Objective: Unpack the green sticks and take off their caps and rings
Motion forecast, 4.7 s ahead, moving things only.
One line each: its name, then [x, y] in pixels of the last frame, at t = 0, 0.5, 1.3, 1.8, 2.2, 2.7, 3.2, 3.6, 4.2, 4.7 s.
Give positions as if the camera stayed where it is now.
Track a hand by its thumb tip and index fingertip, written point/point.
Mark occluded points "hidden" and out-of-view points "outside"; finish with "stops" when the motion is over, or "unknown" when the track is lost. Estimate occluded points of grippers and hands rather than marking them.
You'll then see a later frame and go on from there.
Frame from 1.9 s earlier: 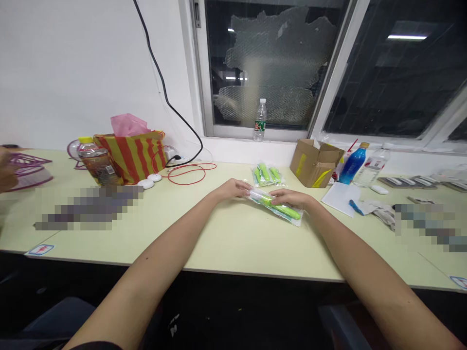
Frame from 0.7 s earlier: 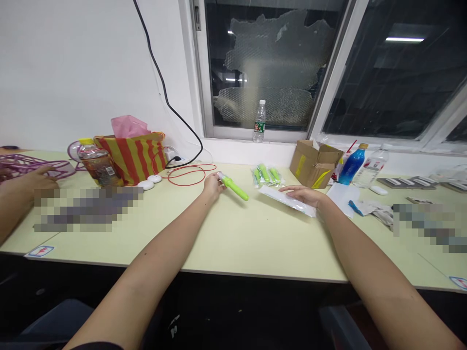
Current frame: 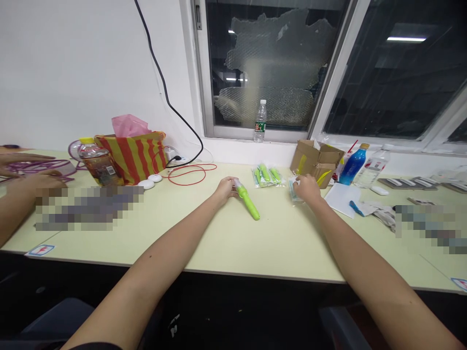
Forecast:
green plastic stick: [249, 203] [248, 204] [249, 205] [251, 207] [260, 205] [250, 208] [248, 202] [246, 200] [254, 211] [251, 201]
clear plastic wrapper: [295, 190] [292, 182] [292, 179] stops
left hand: [238, 183]/[239, 180] [238, 183]/[239, 181] [241, 183]/[242, 182] [245, 183]/[245, 182] [247, 177]/[242, 178] [241, 170]/[238, 177] [238, 171]/[234, 177] [233, 174]/[229, 178] [245, 173]/[243, 176] [240, 174]/[237, 176]
right hand: [295, 183]/[297, 181] [293, 196]/[293, 191] [288, 196]/[291, 193] [287, 190]/[288, 190] [250, 205]/[248, 201] [239, 209]/[246, 206] [244, 204]/[245, 203] [247, 201]/[246, 200] [240, 209]/[248, 210] [248, 202]/[249, 201]

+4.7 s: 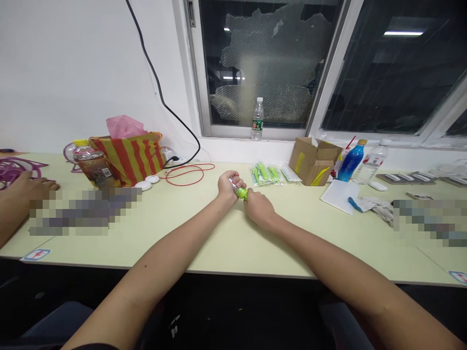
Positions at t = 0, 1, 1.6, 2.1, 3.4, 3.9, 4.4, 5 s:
green plastic stick: [249, 200] [251, 210] [252, 211] [253, 212] [252, 208] [251, 205] [254, 203] [255, 198]
clear plastic cap: [233, 184] [235, 182] [236, 184] [235, 182] [234, 182] [233, 181] [233, 182] [225, 178]
left hand: [237, 173]/[234, 175] [242, 172]/[240, 174] [240, 173]/[238, 175] [241, 172]/[242, 171] [239, 169]/[238, 171] [236, 169]/[235, 171] [235, 169]/[234, 170] [226, 167]/[225, 168]
right hand: [246, 202]/[247, 200] [239, 212]/[241, 211] [236, 203]/[239, 212] [244, 196]/[245, 207] [248, 197]/[244, 202] [245, 194]/[243, 200] [245, 192]/[245, 197] [249, 196]/[251, 194]

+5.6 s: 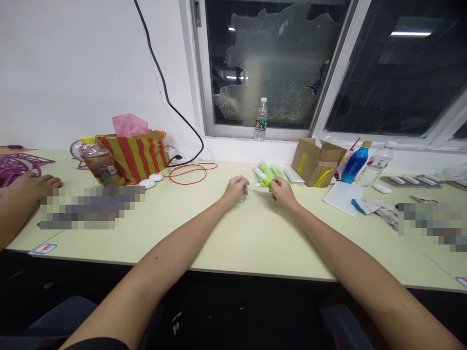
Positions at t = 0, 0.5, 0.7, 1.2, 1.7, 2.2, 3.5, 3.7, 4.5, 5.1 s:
clear plastic cap: [242, 195] [243, 195] [243, 195] [243, 195] [244, 195] [245, 194] [247, 196] [247, 196] [233, 176] [230, 175]
small translucent white inner cap: [260, 176] [257, 180] [254, 183] [249, 178] [251, 197] [249, 195] [252, 195] [252, 196] [239, 177] [236, 178]
left hand: [248, 183]/[248, 185] [248, 180]/[249, 180] [252, 180]/[252, 180] [246, 171]/[246, 175] [256, 191]/[255, 193] [249, 194]/[253, 189] [251, 203]/[256, 194] [248, 202]/[254, 199] [233, 181]/[240, 179] [242, 170]/[244, 161]

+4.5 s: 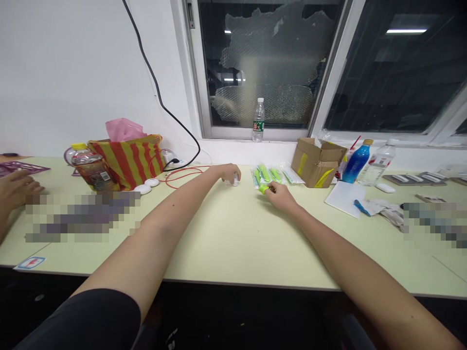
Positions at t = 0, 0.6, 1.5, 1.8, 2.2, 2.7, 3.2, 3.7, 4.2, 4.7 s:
green plastic stick: [271, 193] [270, 192] [264, 208] [263, 207] [264, 206] [263, 208] [262, 208] [258, 207] [255, 202] [255, 202]
left hand: [232, 184]/[239, 181] [240, 172]/[242, 163] [254, 203]/[260, 197] [252, 201]/[259, 189] [255, 200]/[258, 187] [253, 194]/[257, 190] [252, 191]/[255, 192] [246, 187]/[251, 189] [242, 183]/[242, 185] [240, 185]/[240, 187]
right hand: [266, 190]/[267, 191] [265, 189]/[266, 191] [255, 191]/[255, 199] [256, 190]/[257, 199] [259, 188]/[259, 196] [259, 189]/[258, 196] [259, 190]/[256, 195] [256, 188]/[253, 194] [251, 185]/[249, 194] [251, 186]/[249, 196]

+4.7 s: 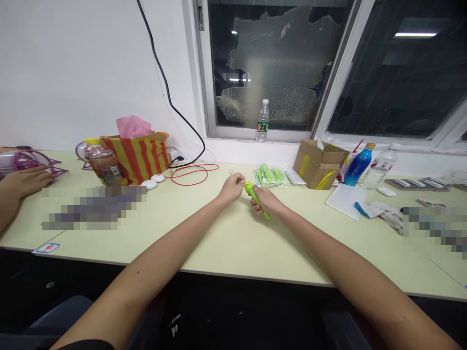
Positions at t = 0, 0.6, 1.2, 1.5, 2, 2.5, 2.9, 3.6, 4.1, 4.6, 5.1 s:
small yellow ring: hidden hidden hidden hidden hidden hidden [231, 172] [225, 192] [223, 181] stops
left hand: [243, 183]/[244, 185] [243, 193]/[251, 188] [250, 189]/[254, 187] [253, 186]/[253, 186] [245, 178]/[248, 182] [224, 173]/[226, 170] [231, 175]/[230, 171] [222, 194]/[223, 195] [223, 182]/[225, 183] [225, 183]/[226, 185] [236, 178]/[235, 181]
right hand: [254, 184]/[251, 194] [255, 184]/[254, 193] [259, 184]/[256, 190] [258, 183]/[256, 189] [255, 182]/[250, 189] [247, 192]/[248, 202] [257, 189]/[257, 196] [257, 191]/[258, 198] [256, 191]/[258, 199] [257, 191]/[258, 198] [257, 197]/[258, 191]

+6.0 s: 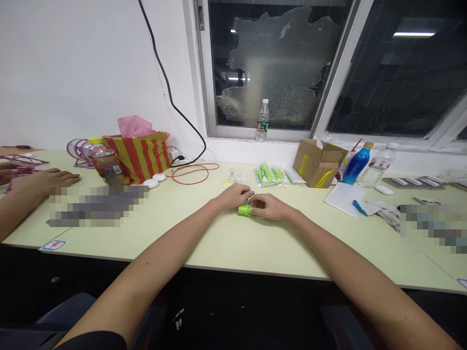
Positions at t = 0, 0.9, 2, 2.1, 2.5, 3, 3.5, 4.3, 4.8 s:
green stick in clear wrapper: [279, 174] [279, 174] [275, 174] [276, 174] [283, 163] [264, 178] [264, 186] [262, 176] [255, 177]
left hand: [253, 193]/[248, 201] [253, 208]/[258, 204] [253, 188]/[251, 195] [252, 186]/[251, 193] [249, 182]/[250, 176] [251, 177]/[243, 163] [249, 181]/[246, 162] [249, 173]/[246, 170] [245, 173]/[244, 177]
right hand: [254, 211]/[250, 207] [268, 196]/[262, 198] [280, 177]/[283, 172] [284, 175]/[287, 171] [298, 179]/[300, 175] [289, 187]/[285, 179] [282, 178]/[275, 186] [264, 189]/[265, 186] [262, 189]/[262, 179]

